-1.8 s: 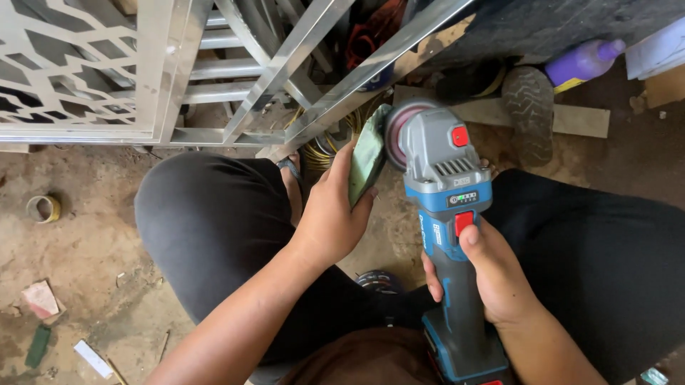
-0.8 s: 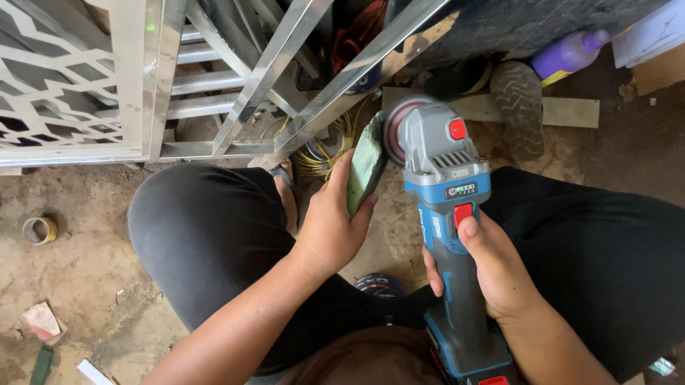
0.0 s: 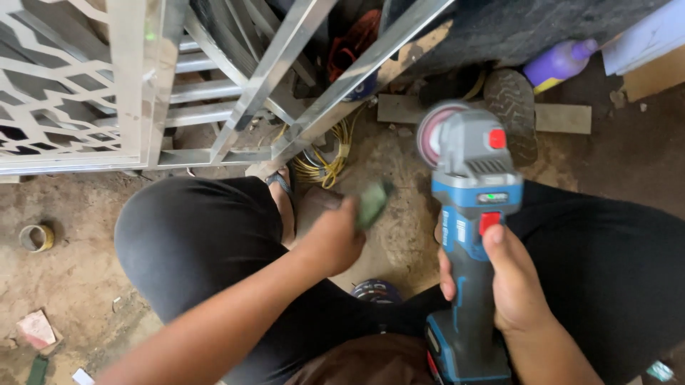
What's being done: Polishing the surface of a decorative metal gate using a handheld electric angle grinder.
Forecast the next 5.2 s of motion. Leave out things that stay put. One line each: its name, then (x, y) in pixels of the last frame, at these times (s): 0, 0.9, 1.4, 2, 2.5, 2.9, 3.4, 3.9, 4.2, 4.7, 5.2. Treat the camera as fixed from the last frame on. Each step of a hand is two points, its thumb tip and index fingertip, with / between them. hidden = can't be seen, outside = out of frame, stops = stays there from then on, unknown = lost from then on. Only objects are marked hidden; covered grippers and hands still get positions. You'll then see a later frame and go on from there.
blue and gray cordless angle grinder: (476, 209) (498, 204) (514, 211) (535, 219) (539, 217) (534, 218) (538, 220) (536, 221) (535, 217) (536, 218) (544, 220)
green polishing compound bar: (370, 205) (358, 241) stops
left hand: (358, 232)/(353, 204) (363, 227)/(361, 218) (441, 270)/(444, 268) (420, 97)/(431, 64) (386, 98)/(434, 48) (399, 81)/(444, 32) (379, 144)/(396, 130) (393, 103)/(431, 45) (427, 53)/(407, 10) (412, 36)/(409, 19) (385, 80)/(345, 110)
right hand: (493, 228)/(448, 245) (494, 235)/(460, 238) (510, 242)/(476, 249) (530, 245)/(491, 240) (530, 245)/(494, 249) (528, 247)/(493, 252) (531, 247)/(496, 252) (531, 249)/(493, 249) (529, 244)/(492, 245) (531, 245)/(492, 246) (549, 254)/(490, 236)

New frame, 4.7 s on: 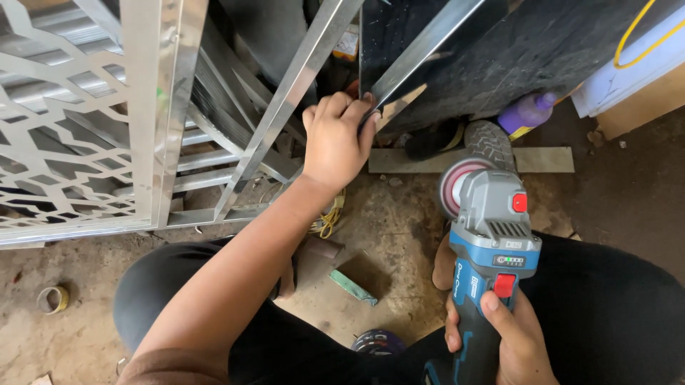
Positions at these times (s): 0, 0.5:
left hand: (374, 116)/(370, 103) (352, 153)/(321, 178)
right hand: (487, 292)/(460, 294) (500, 301)/(455, 284)

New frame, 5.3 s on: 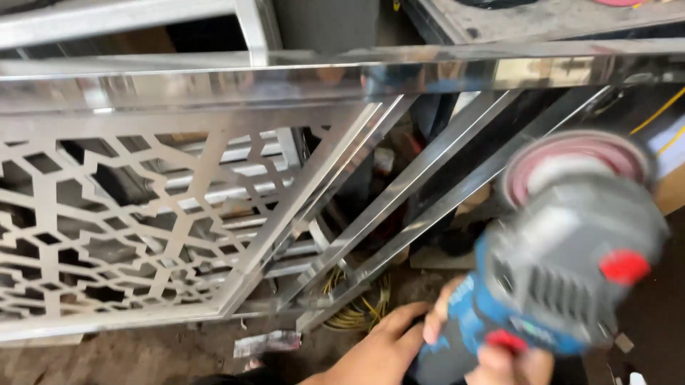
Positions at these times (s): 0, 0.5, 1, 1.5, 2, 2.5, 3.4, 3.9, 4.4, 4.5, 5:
blue and gray cordless angle grinder: (535, 299) (450, 224) (421, 206) (386, 195) (399, 178) (339, 188) (425, 170) (353, 178) (315, 178) (343, 177) (373, 170)
left hand: (433, 377)/(438, 322) (407, 296)/(404, 246) (400, 279)/(396, 245) (393, 264)/(387, 236) (389, 264)/(381, 241) (367, 257)/(357, 240) (408, 256)/(394, 230) (367, 247)/(360, 230) (353, 243)/(349, 237) (364, 246)/(356, 235) (374, 253)/(359, 240)
right hand: (484, 340)/(486, 275) (434, 246)/(379, 239) (389, 216)/(359, 230) (377, 210)/(353, 219) (375, 197)/(351, 217) (336, 208)/(332, 183) (404, 190)/(394, 164) (341, 206)/(351, 171) (307, 202)/(326, 157) (329, 205)/(345, 165) (339, 199)/(347, 170)

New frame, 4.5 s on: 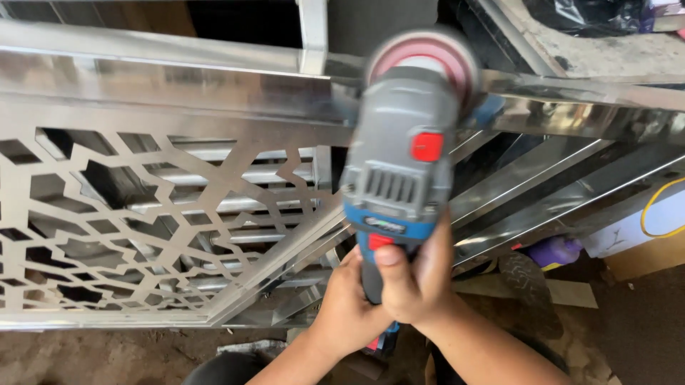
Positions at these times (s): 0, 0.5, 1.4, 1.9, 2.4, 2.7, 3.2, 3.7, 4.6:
blue and gray cordless angle grinder: (393, 205) (433, 203) (291, 191) (395, 192) (475, 197) (467, 203) (392, 204) (313, 205) (419, 207)
left hand: (403, 287)/(392, 271) (411, 294)/(392, 274) (324, 275)/(315, 254) (383, 285)/(365, 268) (436, 296)/(409, 282) (431, 294)/(408, 281) (387, 296)/(371, 285) (340, 289)/(332, 268) (411, 291)/(394, 285)
right hand: (388, 251)/(404, 196) (409, 250)/(410, 206) (283, 245)/(300, 180) (366, 244)/(383, 194) (444, 245)/(451, 191) (435, 249)/(439, 203) (374, 257)/(390, 199) (301, 259)/(315, 197) (405, 254)/(423, 197)

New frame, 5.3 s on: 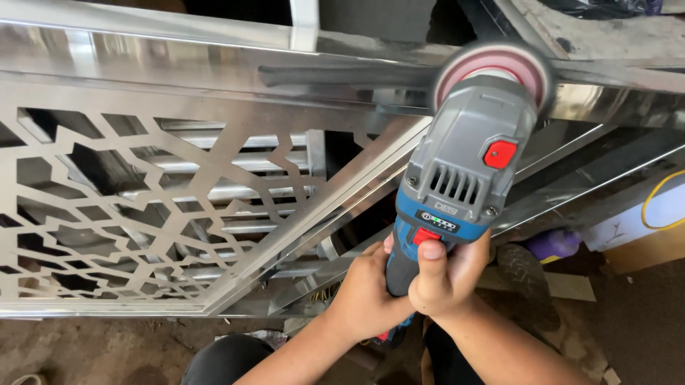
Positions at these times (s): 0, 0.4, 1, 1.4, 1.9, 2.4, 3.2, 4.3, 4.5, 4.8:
blue and gray cordless angle grinder: (447, 203) (407, 200) (328, 198) (287, 197) (335, 202) (389, 201) (452, 205) (355, 201) (372, 202) (405, 206)
left hand: (423, 287)/(405, 272) (398, 287)/(378, 282) (346, 281)/(335, 264) (323, 277)/(315, 260) (348, 282)/(341, 260) (386, 284)/(378, 270) (434, 289)/(418, 275) (376, 280)/(368, 260) (385, 282)/(376, 267) (407, 285)/(395, 272)
right hand: (425, 243)/(433, 201) (386, 248)/(399, 200) (314, 250)/(330, 186) (280, 246)/(296, 188) (321, 251)/(338, 191) (377, 251)/(394, 191) (440, 250)/(453, 199) (360, 249)/(379, 185) (375, 248)/(391, 187) (400, 252)/(416, 199)

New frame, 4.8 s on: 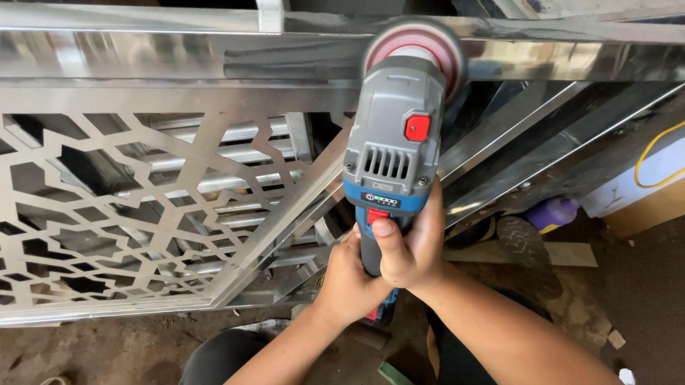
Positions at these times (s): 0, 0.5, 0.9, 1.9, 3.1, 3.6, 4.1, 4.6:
blue and gray cordless angle grinder: (387, 182) (423, 182) (432, 183) (377, 178) (357, 172) (387, 170) (429, 162) (394, 162)
left hand: (398, 259)/(386, 249) (424, 261)/(414, 240) (427, 260)/(417, 244) (392, 254)/(385, 242) (389, 247)/(380, 240) (406, 256)/(388, 251) (422, 251)/(409, 233) (402, 250)/(389, 234)
right hand: (381, 223)/(395, 173) (417, 220)/(438, 156) (418, 220)/(429, 183) (379, 218)/(395, 163) (371, 219)/(370, 159) (398, 210)/(375, 168) (438, 194)/(393, 169) (421, 189)/(358, 181)

